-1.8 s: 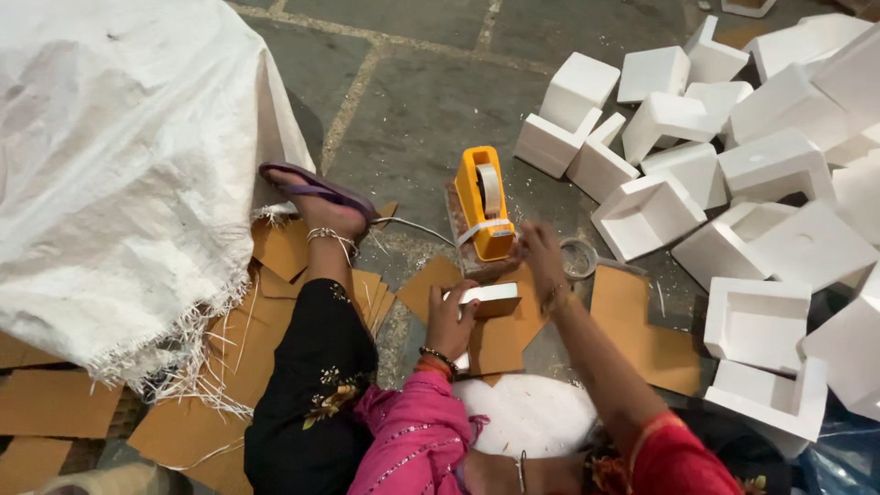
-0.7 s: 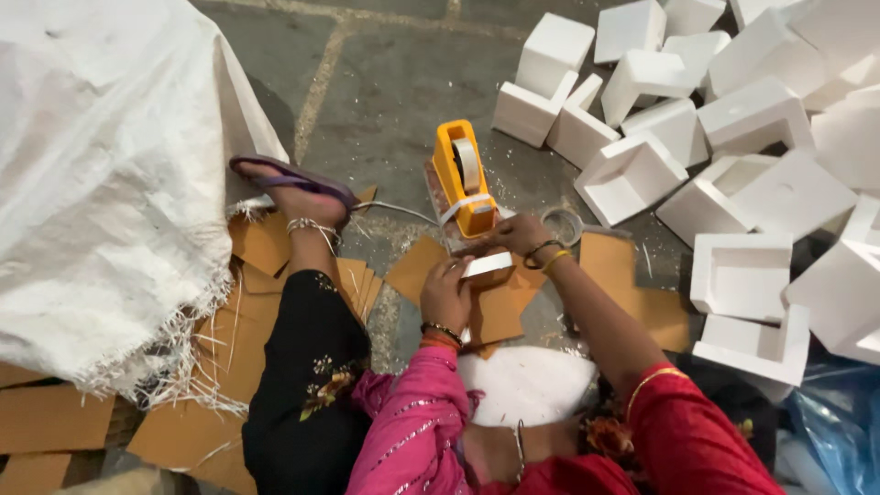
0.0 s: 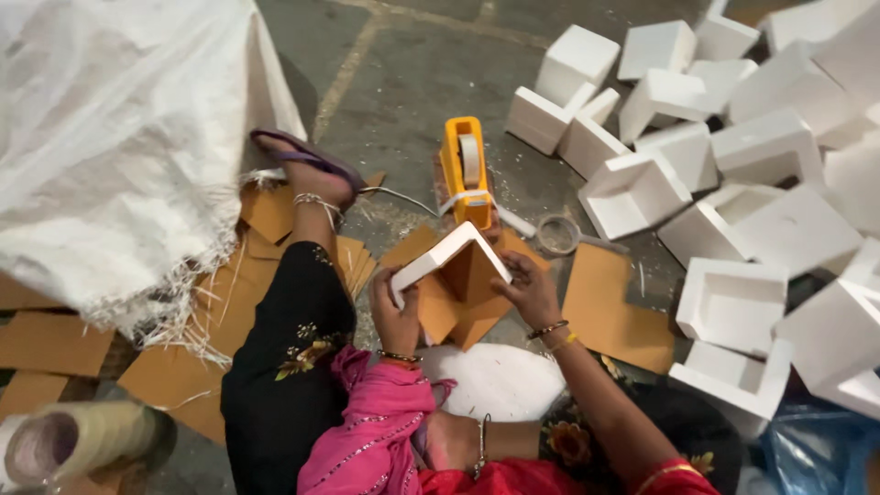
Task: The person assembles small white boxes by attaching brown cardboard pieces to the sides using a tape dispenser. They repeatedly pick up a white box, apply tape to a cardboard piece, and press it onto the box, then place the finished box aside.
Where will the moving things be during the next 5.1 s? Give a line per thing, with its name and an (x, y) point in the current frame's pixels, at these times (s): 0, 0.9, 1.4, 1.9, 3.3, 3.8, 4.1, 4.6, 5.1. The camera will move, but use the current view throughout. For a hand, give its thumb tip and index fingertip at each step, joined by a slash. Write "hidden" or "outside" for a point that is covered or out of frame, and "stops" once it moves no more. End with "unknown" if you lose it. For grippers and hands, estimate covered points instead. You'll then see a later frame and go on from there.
white foam corner box with cardboard cladding: (451, 279) (472, 291) (475, 291) (481, 299) (473, 296) (476, 299) (478, 311) (492, 317) (476, 300)
left hand: (414, 290)/(404, 273) (469, 269)/(473, 252) (472, 273)/(475, 255) (477, 291)/(475, 266) (465, 276)/(468, 260) (470, 278)/(471, 260) (470, 296)/(478, 271) (476, 342)/(498, 332) (436, 292)/(410, 265)
right hand: (494, 284)/(502, 256) (483, 253)/(483, 263) (481, 271)/(482, 252) (484, 253)/(493, 251) (467, 197)/(476, 204) (486, 291)/(501, 291) (482, 247)/(482, 243) (514, 297)/(511, 282) (527, 291)/(523, 260)

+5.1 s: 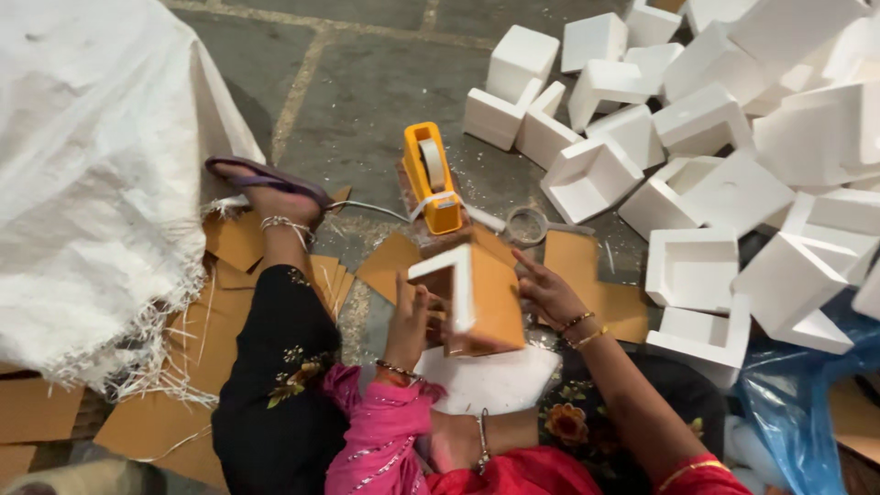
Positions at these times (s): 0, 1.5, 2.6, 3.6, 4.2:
white foam corner box with cardboard cladding: (470, 296) (490, 303) hidden hidden hidden
white foam corner box: (590, 180) (590, 180) (590, 180) (598, 176) (470, 291)
left hand: (433, 291)/(402, 268) (488, 294)/(465, 258) (434, 329)/(430, 308) (416, 290)/(389, 255) (392, 272)/(375, 253)
right hand: (518, 282)/(510, 253) (485, 225)/(488, 233) (724, 72)/(726, 62) (625, 197)/(644, 178) (510, 290)/(515, 267)

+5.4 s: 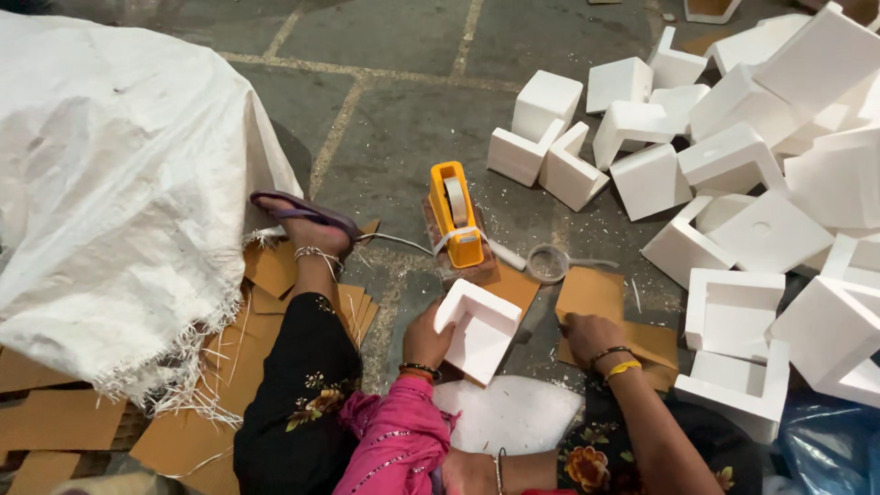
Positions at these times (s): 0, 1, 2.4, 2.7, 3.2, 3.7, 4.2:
white foam corner box: (478, 329) (489, 308) (458, 311) (459, 312) (459, 306) (460, 309) (493, 346)
L-shaped brown cardboard piece: (510, 289) (516, 276) hidden hidden hidden hidden (496, 331)
L-shaped brown cardboard piece: (609, 323) (490, 337) (469, 342) (469, 340) (473, 339) (470, 340) hidden
left hand: (453, 324)/(443, 297) (475, 311)/(459, 285) (459, 301)/(451, 282) (453, 302)/(448, 284) (457, 300)/(447, 283) (442, 316)/(449, 286) (465, 363)/(480, 339)
right hand: (567, 332)/(573, 330) (483, 391)/(480, 347) (490, 270)/(481, 284) (457, 222)/(470, 234) (483, 303)/(495, 311) (468, 257)/(473, 254) (519, 309)/(508, 310)

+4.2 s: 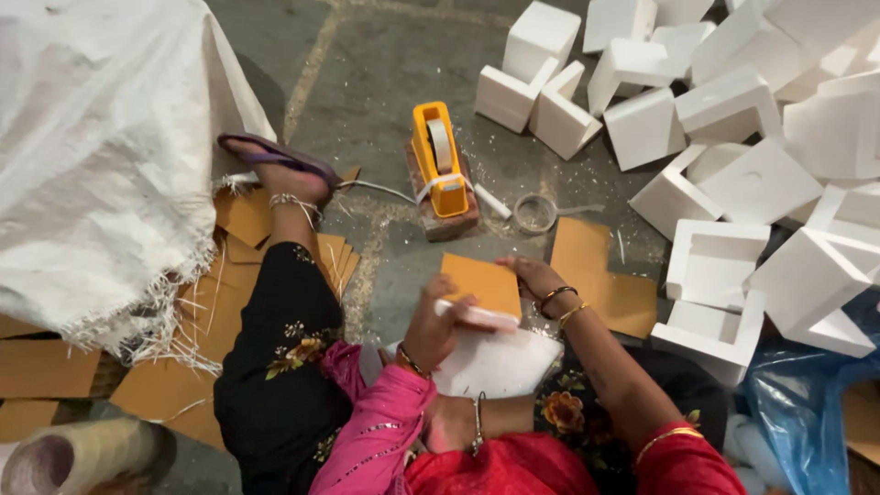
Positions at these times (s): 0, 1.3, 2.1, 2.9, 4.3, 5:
white foam corner box: (478, 300) (456, 262) (473, 287) (451, 267) (465, 253) (470, 295)
L-shaped brown cardboard piece: hidden (466, 294) (472, 312) (459, 297) (471, 290) (465, 282)
left hand: (450, 316)/(466, 293) (454, 258)/(455, 233) (458, 287)/(468, 268) (434, 261)/(418, 242) (454, 257)/(457, 232) (464, 309)/(468, 302)
right hand: (506, 262)/(495, 263) (472, 260)/(480, 272) (482, 267)/(479, 258) (479, 262)/(477, 239) (461, 250)/(478, 222) (487, 266)/(478, 256)

